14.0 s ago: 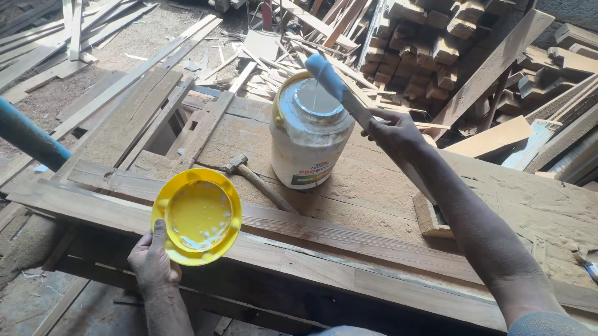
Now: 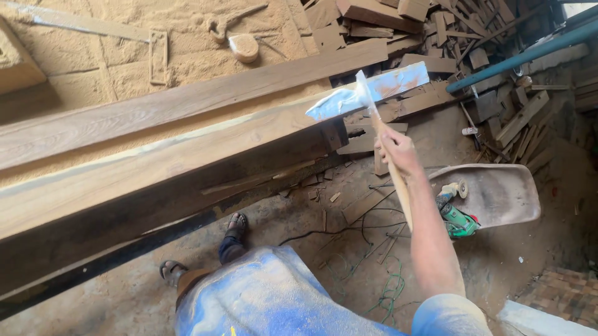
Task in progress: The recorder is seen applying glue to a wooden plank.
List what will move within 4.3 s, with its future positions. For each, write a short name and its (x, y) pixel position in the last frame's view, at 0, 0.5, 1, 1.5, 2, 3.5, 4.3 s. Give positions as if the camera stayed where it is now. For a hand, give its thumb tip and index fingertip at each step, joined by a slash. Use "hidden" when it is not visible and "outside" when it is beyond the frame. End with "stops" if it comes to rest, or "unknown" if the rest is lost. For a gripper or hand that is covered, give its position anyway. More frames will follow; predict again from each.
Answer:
flat wooden glue stick: (387, 149) (326, 175) (400, 119) (341, 159) (374, 159) (386, 142) (301, 182)
right hand: (382, 136)/(379, 126) (316, 172)/(327, 153) (397, 116)/(398, 105) (337, 151)/(342, 135) (372, 169)/(377, 169) (370, 133)/(374, 119) (294, 180)/(303, 161)

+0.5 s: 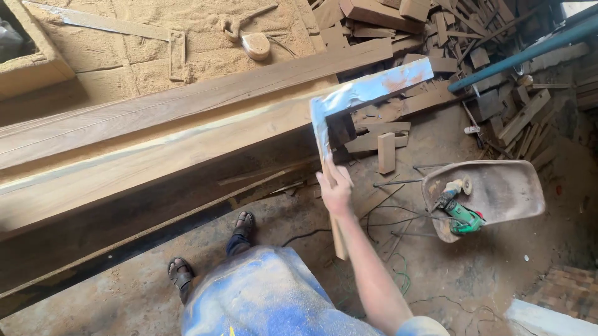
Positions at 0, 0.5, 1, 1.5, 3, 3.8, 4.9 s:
flat wooden glue stick: (329, 177) (403, 123) (344, 162) (377, 162) (389, 145) (305, 183) (305, 175)
right hand: (320, 174)/(331, 155) (400, 121)/(402, 110) (341, 153)/(346, 138) (375, 172)/(380, 172) (373, 136)/(378, 123) (297, 181)/(308, 162) (296, 173)/(297, 155)

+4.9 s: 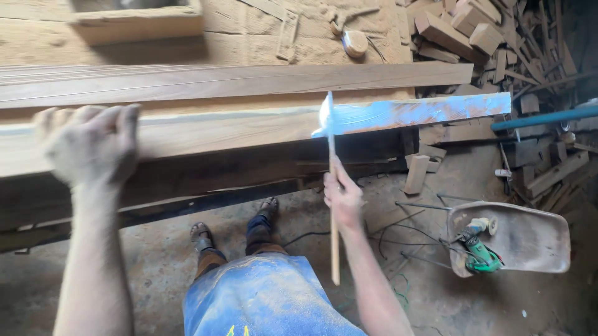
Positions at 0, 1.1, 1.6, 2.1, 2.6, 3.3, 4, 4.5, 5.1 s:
flat wooden glue stick: (333, 185) (288, 205) (294, 209) (302, 187) (216, 201) (310, 179) (198, 190) (307, 143) (149, 186)
right hand: (325, 180)/(330, 162) (279, 196)/(281, 177) (282, 213)/(291, 209) (293, 170)/(297, 151) (208, 196)/(215, 173) (298, 160)/(307, 140) (187, 191)/(193, 161) (295, 130)/(305, 118) (142, 169)/(155, 149)

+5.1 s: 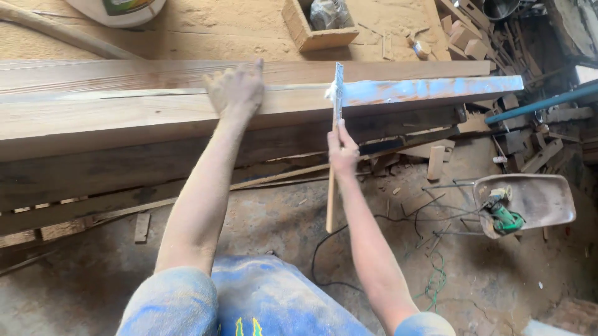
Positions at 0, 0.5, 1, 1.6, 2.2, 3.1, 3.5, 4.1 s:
flat wooden glue stick: (335, 146) (382, 138) (339, 144) (351, 137) (285, 145) (285, 162) (235, 169) (229, 164)
left hand: (259, 57)/(241, 77) (95, 60)/(77, 40) (15, 40)/outside (43, 39)/(15, 24) (60, 41)/(34, 26) (65, 40)/(41, 30) (54, 42)/(27, 23) outside
right hand: (332, 134)/(340, 119) (379, 126)/(377, 116) (340, 141)/(333, 128) (350, 127)/(348, 115) (278, 148)/(287, 125) (276, 145)/(276, 129) (234, 169)/(237, 144) (216, 148)/(216, 131)

